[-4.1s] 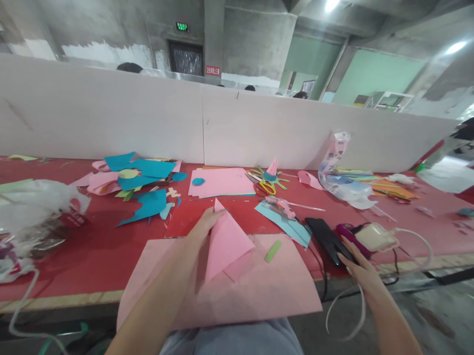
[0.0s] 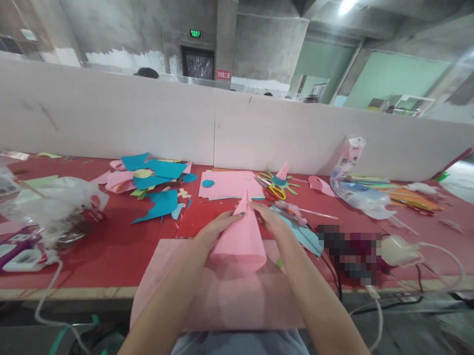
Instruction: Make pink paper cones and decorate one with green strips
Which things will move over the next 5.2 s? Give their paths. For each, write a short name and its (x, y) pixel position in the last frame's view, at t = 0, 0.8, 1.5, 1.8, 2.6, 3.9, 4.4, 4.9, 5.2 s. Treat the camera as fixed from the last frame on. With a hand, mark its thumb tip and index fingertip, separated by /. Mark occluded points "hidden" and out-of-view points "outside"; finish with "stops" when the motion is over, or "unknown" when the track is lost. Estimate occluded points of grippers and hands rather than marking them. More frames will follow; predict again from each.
large pink paper cone: (241, 238) (244, 235) (245, 232) (244, 230) (244, 229) (259, 208) (250, 208) (249, 216) (244, 217)
left hand: (244, 214)/(247, 216) (246, 223)/(248, 217) (244, 216)/(245, 215) (241, 207)/(240, 212) (238, 207)/(237, 212) (220, 196)/(220, 206) (237, 204)/(241, 196) (231, 201)/(241, 208) (244, 217)/(244, 213)
right hand: (248, 203)/(247, 210) (247, 208)/(244, 206) (247, 203)/(246, 205) (248, 204)/(247, 205) (249, 203)/(251, 207) (274, 191)/(272, 191) (255, 198)/(258, 189) (256, 200)/(252, 199) (260, 198)/(255, 201)

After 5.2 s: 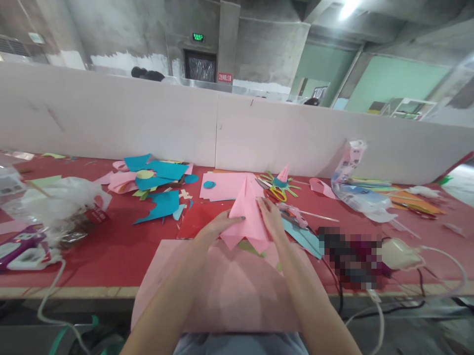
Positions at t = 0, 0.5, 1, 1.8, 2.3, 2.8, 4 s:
large pink paper cone: (245, 219) (248, 225) (243, 240) (240, 247) (237, 249) (238, 254) (238, 256)
left hand: (245, 218)/(245, 214) (246, 221)/(247, 215) (230, 200)/(238, 205) (235, 205)/(236, 205) stops
right hand: (261, 199)/(256, 203) (264, 201)/(261, 199) (248, 214)/(243, 213) (241, 223)/(237, 216) (240, 219)/(236, 217) (237, 223)/(233, 219) (236, 219)/(233, 215)

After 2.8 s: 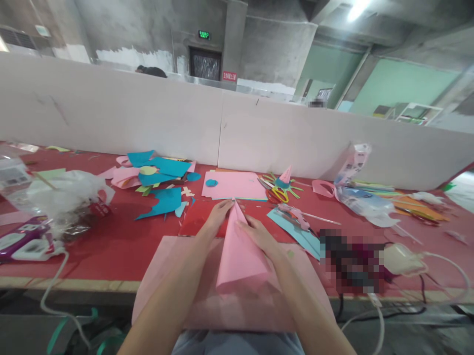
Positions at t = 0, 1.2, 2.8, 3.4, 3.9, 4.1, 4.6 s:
large pink paper cone: (240, 253) (240, 255) (244, 239) stops
small pink glue gun: (295, 213) (295, 213) (295, 213) (295, 213) (295, 213) (296, 214) (293, 201)
left hand: (234, 202)/(239, 203) (235, 202)/(241, 203) (247, 220)/(250, 213) (249, 225)/(250, 222) (249, 229)/(248, 222) stops
right hand: (240, 222)/(235, 218) (239, 218)/(235, 214) (254, 209)/(249, 213) (249, 207)/(246, 208) (307, 213)/(313, 218) (295, 212)/(299, 218) (289, 207)/(295, 205)

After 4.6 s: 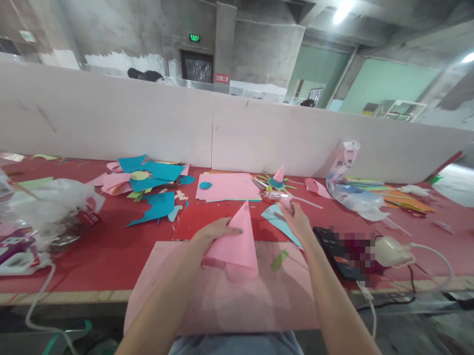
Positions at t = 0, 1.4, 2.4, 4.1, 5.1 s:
small pink glue gun: (284, 200) (272, 210) (281, 207) hidden (292, 214)
right hand: (282, 207)/(288, 204) (274, 222)/(279, 214) (276, 214)/(285, 210) unknown

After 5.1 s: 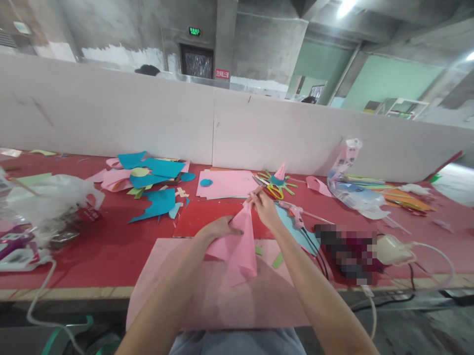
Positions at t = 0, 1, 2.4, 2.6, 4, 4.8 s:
right hand: (254, 194)/(250, 198) (253, 207)/(250, 212) (255, 199)/(253, 202) (257, 198)/(254, 200) (255, 205)/(252, 208) (256, 213)/(251, 216)

